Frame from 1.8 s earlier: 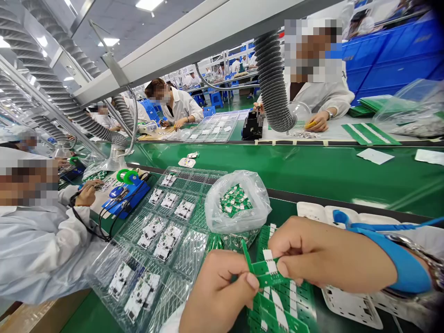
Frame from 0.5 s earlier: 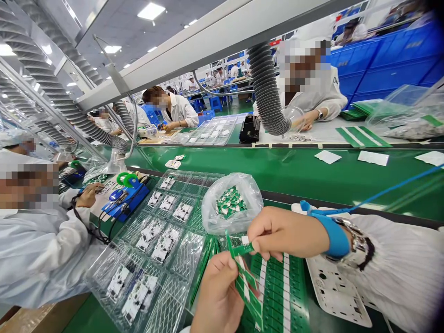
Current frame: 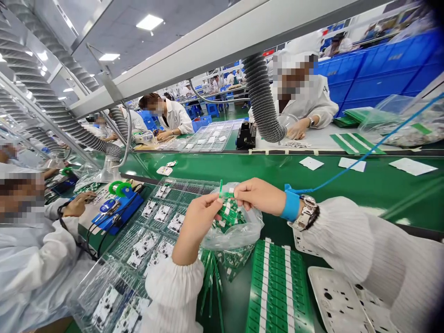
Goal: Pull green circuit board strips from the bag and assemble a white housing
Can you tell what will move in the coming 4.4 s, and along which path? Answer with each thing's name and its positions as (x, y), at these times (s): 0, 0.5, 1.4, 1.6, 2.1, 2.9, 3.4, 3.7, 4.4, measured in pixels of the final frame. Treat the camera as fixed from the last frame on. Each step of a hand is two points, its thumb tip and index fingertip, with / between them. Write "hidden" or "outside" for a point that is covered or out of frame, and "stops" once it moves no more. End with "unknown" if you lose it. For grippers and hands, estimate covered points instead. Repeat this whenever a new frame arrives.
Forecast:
short green circuit board strip: (226, 197) (238, 233) (238, 258) (247, 258) (255, 277) (246, 262) (240, 254) hidden hidden
left hand: (226, 199)/(225, 207) (229, 228)/(218, 248) (225, 244)/(225, 265) (242, 264)/(247, 275) (251, 279)/(257, 310) (239, 263)/(242, 293) (222, 255)/(218, 285) (202, 272)/(196, 299) (264, 314)/(249, 292)
right hand: (235, 197)/(241, 206) (252, 224)/(272, 236) (248, 255)/(259, 264) (256, 254)/(272, 278) (270, 277)/(282, 299) (262, 260)/(295, 274) (263, 249)/(282, 276) (255, 215)/(247, 206) outside/(307, 329)

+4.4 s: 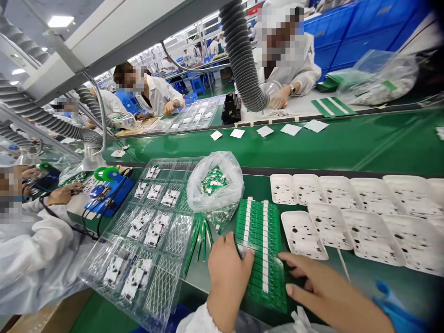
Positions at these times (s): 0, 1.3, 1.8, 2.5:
long green circuit board panel with white connectors: (259, 248) (296, 240) (356, 279) hidden
right hand: (289, 277)/(278, 254) (281, 269)/(268, 237) (291, 255)/(281, 254) (344, 231)/(356, 259)

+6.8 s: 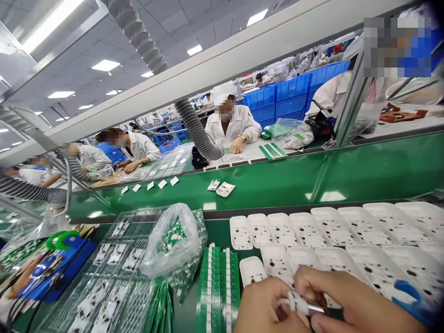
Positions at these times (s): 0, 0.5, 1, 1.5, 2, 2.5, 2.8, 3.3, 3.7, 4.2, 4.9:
white plastic housing: (240, 232) (240, 233) (243, 235) (299, 317) outside outside outside (281, 285) (278, 279) (270, 280) (263, 316)
white wired module with yellow and blue parts: (297, 303) (306, 310) (320, 321) (284, 291) (299, 312) (309, 322) (314, 328) (286, 274) (280, 268) (276, 269) (271, 303)
left hand: (294, 312)/(300, 313) (232, 220)/(230, 229) (230, 218)/(232, 225) (281, 289)/(277, 254) (268, 276)/(288, 254) (293, 328)/(309, 281) (309, 324)/(312, 286) (266, 264)/(268, 284) (264, 260)/(268, 278) (259, 265)/(267, 280) (269, 319)/(278, 281)

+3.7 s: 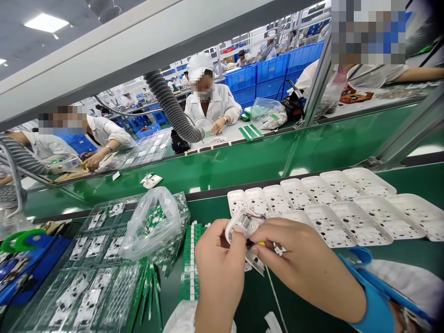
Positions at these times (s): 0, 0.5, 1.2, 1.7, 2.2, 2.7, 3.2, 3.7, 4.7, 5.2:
white plastic housing: (246, 239) (241, 241) (236, 267) (225, 271) (234, 273) (238, 270) (244, 273) (236, 271) (236, 276) (221, 166)
white wired module with yellow and blue parts: (250, 229) (248, 231) (245, 256) (229, 256) (233, 252) (234, 250) (240, 252) (231, 249) (231, 258) (219, 163)
left hand: (236, 226)/(240, 240) (232, 230)/(238, 241) (238, 271)/(245, 239) (208, 239)/(213, 224) (223, 235)/(229, 227) (224, 233)/(228, 229) (228, 236)/(232, 232) (216, 230)/(222, 227) (208, 231)/(218, 222) (214, 154)/(213, 153)
right hand: (262, 239)/(255, 253) (252, 233)/(248, 217) (238, 275)/(238, 275) (251, 267)/(242, 271) (243, 268)/(243, 291) (246, 262)/(240, 270) (255, 259)/(258, 279) (259, 265)/(242, 269) unknown

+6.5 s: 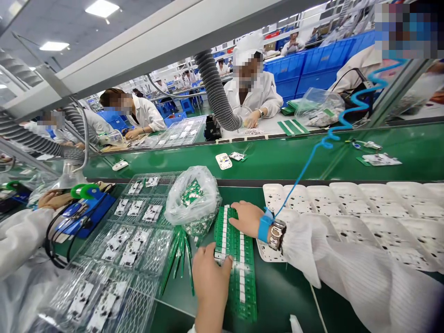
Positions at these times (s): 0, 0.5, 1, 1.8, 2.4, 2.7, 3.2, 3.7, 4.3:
long green circuit board panel with white connectors: (225, 242) (223, 240) (236, 257) (205, 203) (201, 194) (206, 190) (199, 192) (201, 183) (198, 181)
left hand: (224, 256)/(212, 244) (230, 261)/(224, 250) (204, 218)/(210, 236) (184, 188)/(186, 190) (191, 183)/(192, 193) (187, 183)/(186, 181) (201, 191)/(200, 204) (188, 178)/(189, 186) (200, 183)/(197, 192)
right hand: (231, 219)/(232, 208) (232, 219)/(239, 230) (227, 223)/(249, 235) (200, 184)/(206, 192) (202, 184)/(209, 193) (204, 180)/(209, 185) (208, 194)/(221, 202) (201, 177)/(206, 182) (204, 187)/(209, 194)

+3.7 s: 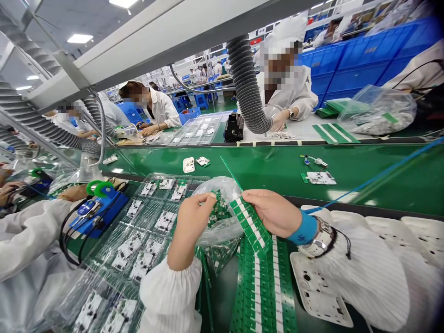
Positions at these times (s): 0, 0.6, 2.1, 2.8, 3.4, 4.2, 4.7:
long green circuit board panel with white connectors: (250, 222) (248, 223) (230, 203) (225, 205) (212, 187) (212, 190) (211, 184)
left hand: (217, 196)/(217, 204) (237, 209)/(230, 218) (223, 198)/(218, 207) (225, 210)/(225, 221) (211, 192)/(212, 199) (206, 195)/(203, 210) (212, 203)/(209, 216)
right hand: (237, 200)/(240, 204) (244, 217)/(246, 223) (234, 204)/(236, 205) (233, 206)/(232, 203) (220, 187)/(221, 191) (222, 195)/(223, 199) (220, 196)/(225, 200)

